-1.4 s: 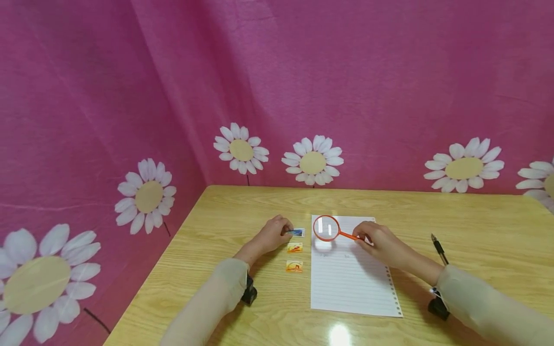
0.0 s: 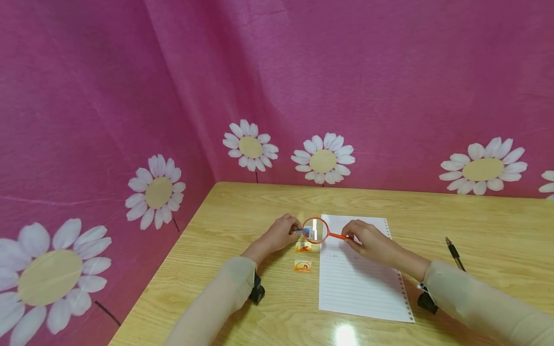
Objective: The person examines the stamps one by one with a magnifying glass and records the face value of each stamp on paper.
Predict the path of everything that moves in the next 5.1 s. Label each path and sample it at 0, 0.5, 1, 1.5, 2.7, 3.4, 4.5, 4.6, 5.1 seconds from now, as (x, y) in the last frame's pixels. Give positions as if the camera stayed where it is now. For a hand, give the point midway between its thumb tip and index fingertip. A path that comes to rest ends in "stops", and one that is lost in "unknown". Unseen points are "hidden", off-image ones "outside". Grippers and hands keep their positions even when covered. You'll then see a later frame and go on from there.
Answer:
orange magnifying glass: (324, 233) (324, 233) (324, 234) (323, 234) (332, 234) (352, 234) (384, 235) (387, 236) (400, 240)
right hand: (344, 235) (344, 236) (344, 237) (344, 237) (354, 238) (373, 239) (405, 244) (407, 244) (420, 248)

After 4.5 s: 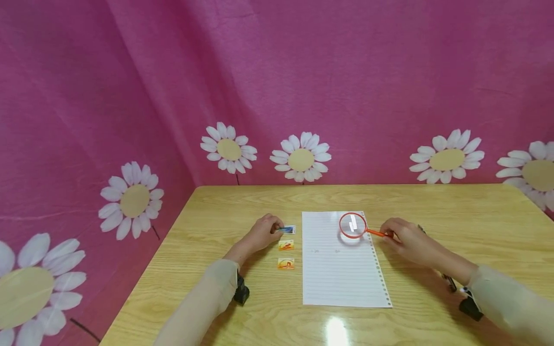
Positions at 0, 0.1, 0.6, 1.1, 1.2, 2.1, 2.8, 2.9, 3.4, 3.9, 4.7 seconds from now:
orange magnifying glass: (361, 228) (363, 228) (376, 231) (386, 234) (387, 234) (398, 233) (404, 235) (404, 235) (403, 236) (397, 242) (396, 243)
right hand: (380, 234) (382, 235) (394, 237) (405, 241) (407, 242) (416, 244) (417, 247) (417, 247) (418, 250) (405, 261) (403, 257)

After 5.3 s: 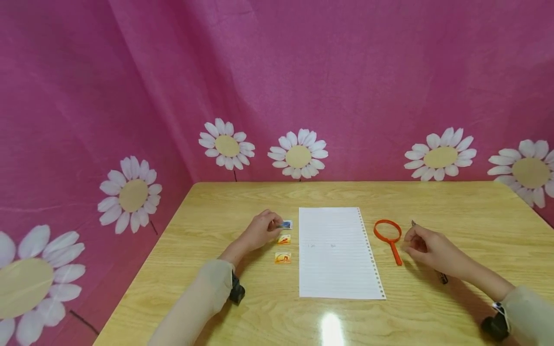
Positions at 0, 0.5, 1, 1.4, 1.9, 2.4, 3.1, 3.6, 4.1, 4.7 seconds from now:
black pen: (429, 252) (429, 252) (429, 252) (429, 252) (429, 252) (429, 253) (439, 249) (437, 246) (422, 245) (460, 194)
left hand: (286, 225) (290, 236) (294, 247) (301, 261) (305, 274) stops
right hand: (403, 244) (406, 236) (409, 229) (411, 227) (411, 228) (412, 227) (416, 224) (423, 225) (416, 222) (425, 206)

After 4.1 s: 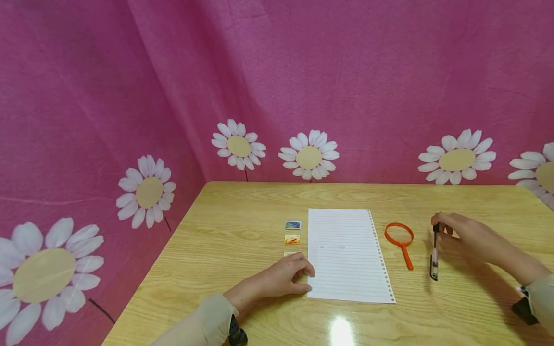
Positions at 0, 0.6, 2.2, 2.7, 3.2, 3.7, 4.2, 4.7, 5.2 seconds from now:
black pen: (435, 249) (477, 198) (449, 228) (425, 227) (407, 228) (396, 229) (392, 230) stops
right hand: (430, 226) (439, 210) (411, 231) (392, 233) (380, 233) (371, 236) (368, 238) stops

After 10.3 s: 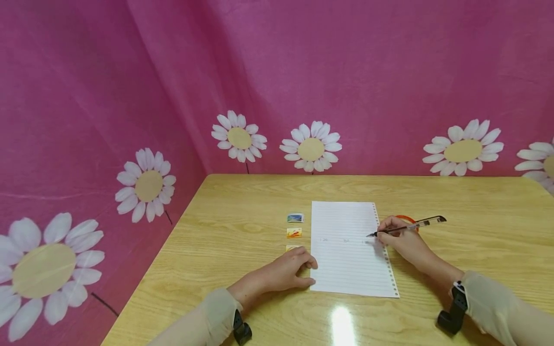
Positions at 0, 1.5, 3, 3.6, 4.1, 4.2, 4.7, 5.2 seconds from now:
black pen: (407, 227) (450, 227) (495, 228) (479, 241) (468, 245) (461, 246) (448, 254) (448, 255)
right hand: (377, 229) (411, 224) (450, 221) (460, 214) (452, 215) (446, 216) (431, 224) (427, 226)

